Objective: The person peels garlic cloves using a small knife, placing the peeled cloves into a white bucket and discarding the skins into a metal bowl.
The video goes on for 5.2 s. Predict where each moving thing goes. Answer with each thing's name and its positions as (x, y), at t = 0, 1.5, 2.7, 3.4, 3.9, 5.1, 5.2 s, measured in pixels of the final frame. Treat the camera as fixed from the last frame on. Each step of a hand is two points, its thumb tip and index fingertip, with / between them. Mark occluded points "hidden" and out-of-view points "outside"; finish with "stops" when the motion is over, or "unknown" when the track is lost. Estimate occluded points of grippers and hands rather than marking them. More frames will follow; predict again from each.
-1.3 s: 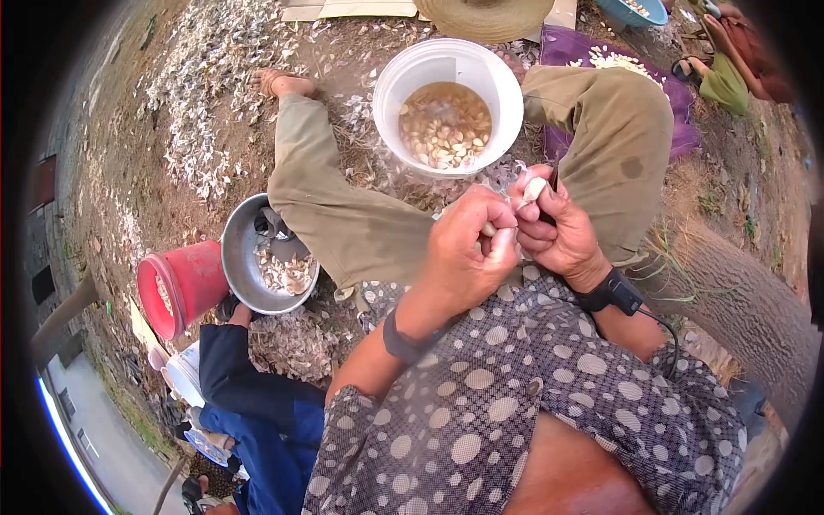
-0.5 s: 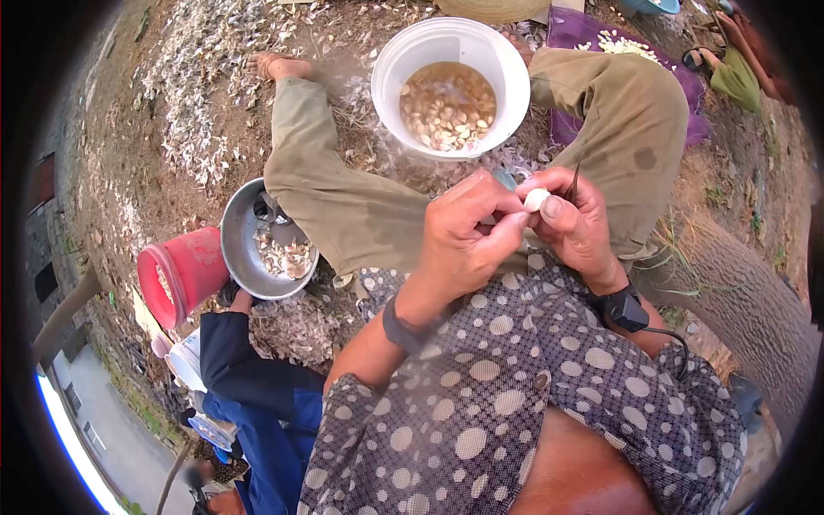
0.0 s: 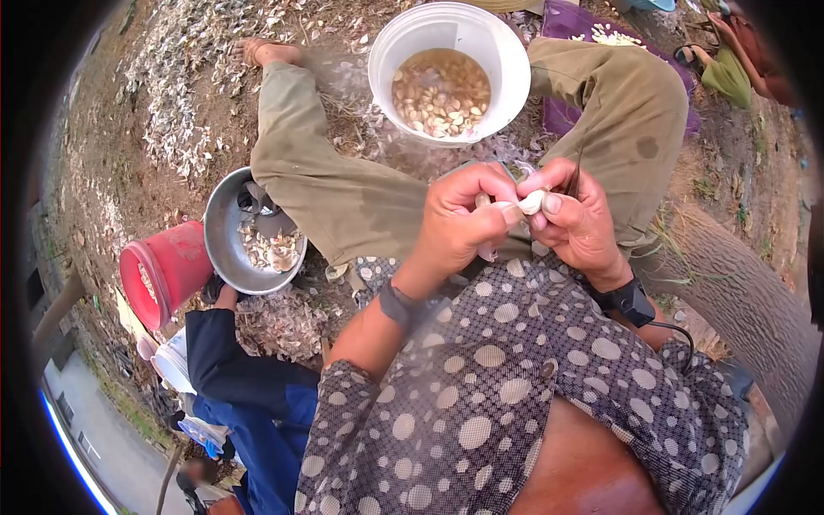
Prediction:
small black-handled knife: (574, 178) (726, 201) (493, 183) (502, 180) (518, 167) (556, 164) (538, 177)
small white garlic clove: hidden hidden (452, 188) (479, 191) (488, 180) (471, 171) (491, 175)
left hand: (514, 210)/(508, 210) (486, 184)/(489, 185) (442, 189)/(447, 179) (464, 187)/(473, 176) (477, 171)/(487, 170) (453, 151)/(470, 156) (475, 155)/(486, 158)
right hand: (551, 197)/(529, 187) (716, 189)/(714, 181) (476, 199)/(476, 182) (500, 197)/(504, 193) (507, 184)/(505, 183) (526, 182)/(529, 162) (514, 198)/(513, 172)

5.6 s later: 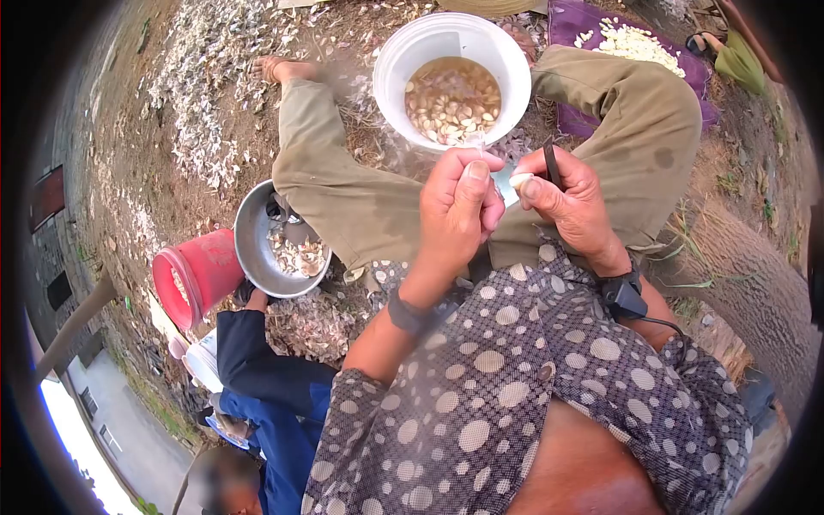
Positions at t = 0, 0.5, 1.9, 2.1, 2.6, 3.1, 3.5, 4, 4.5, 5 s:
small black-handled knife: (552, 167) (555, 193) (744, 114) (744, 102) (725, 256) (731, 233) (735, 212) (738, 183) (656, 186) (643, 220)
small white garlic clove: (520, 180) (528, 191) (719, 90) hidden hidden hidden hidden hidden hidden hidden
handful of unpeeled garlic cloves: hidden hidden hidden hidden hidden hidden hidden (447, 82) (443, 90) (437, 103)
left hand: (487, 169)/(499, 168) (517, 194)/(519, 185) (428, 187)/(423, 183) (397, 158)/(390, 147) (455, 82)/(452, 75) (464, 112)/(468, 107) (484, 126)/(488, 120) (448, 90)/(455, 87) (436, 99)/(434, 80) (442, 75)/(454, 79)
right hand: (523, 186)/(521, 182) (525, 207)/(533, 188) (721, 99)/(718, 92) (735, 94)/(732, 91) (713, 247)/(710, 243) (691, 357)/(691, 355) (707, 302)/(703, 304) (718, 172)/(716, 166) (627, 187)/(619, 178) (616, 233)/(609, 227)

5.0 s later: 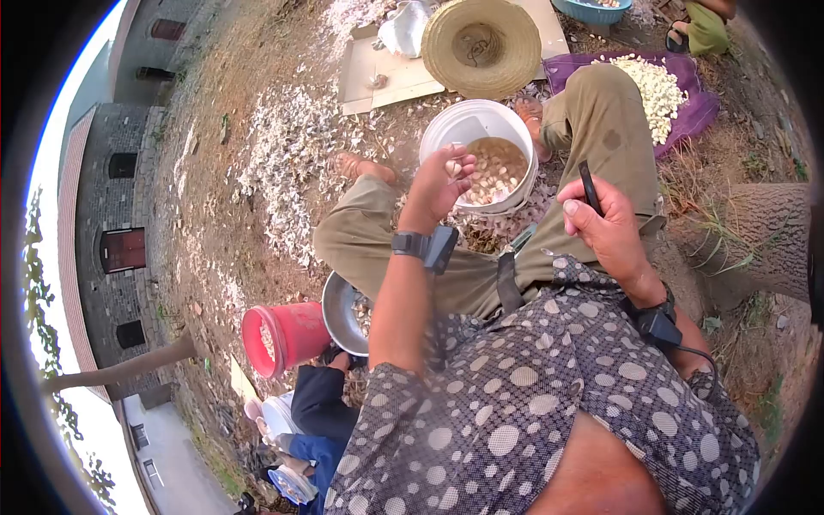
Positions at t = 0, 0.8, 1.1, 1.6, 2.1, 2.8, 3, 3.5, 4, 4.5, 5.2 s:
small black-handled knife: (588, 188) (520, 107) (467, 122) (461, 129) (483, 107) (486, 124) (475, 101) (295, 50) (318, 65) (476, 120) (487, 129)
handful of unpeeled garlic cloves: (455, 169) (427, 143) (449, 146) hidden hidden (453, 149) hidden hidden hidden hidden (455, 163)
slender garlic clove: hidden (415, 128) (435, 133) (444, 130) (468, 124) (473, 138) (460, 122) (463, 129) (465, 136) (468, 144) (473, 148)
left hand: (451, 148)/(464, 150) (418, 123)/(421, 130) (441, 129)/(450, 137) (445, 133)/(456, 142) (457, 134)/(463, 129) (465, 142)/(467, 143) (442, 131)/(447, 126) (450, 138)/(454, 140) (451, 136)/(453, 136) (460, 145)/(464, 146) (465, 145)/(468, 152)
right hand: (569, 205)/(564, 203) (504, 134)/(500, 128) (458, 144)/(460, 132) (449, 146)/(457, 142) (469, 126)/(475, 121) (475, 139)/(478, 132) (464, 118)/(468, 115) (292, 153)/(278, 133) (333, 131)/(319, 127) (464, 142)/(470, 139) (471, 153)/(473, 144)

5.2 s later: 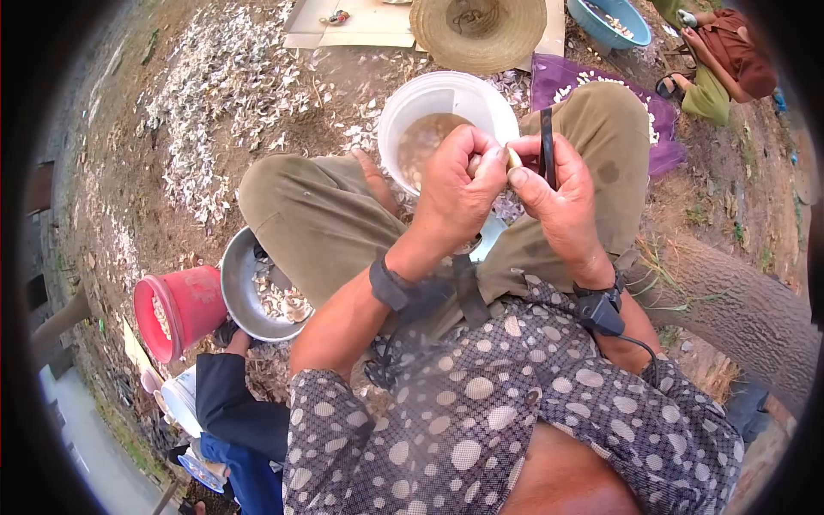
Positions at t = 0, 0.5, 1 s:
small black-handled knife: (547, 145) (539, 170) (526, 186)
handful of unpeeled garlic cloves: (475, 165) (470, 199) hidden
slender garlic clove: (512, 158) (505, 185) (500, 200)
left hand: (500, 148)/(497, 157) (497, 190)/(493, 191) (485, 194)/(483, 202)
right hand: (515, 167)/(516, 153) (511, 187)/(506, 178) (505, 208)/(505, 187)

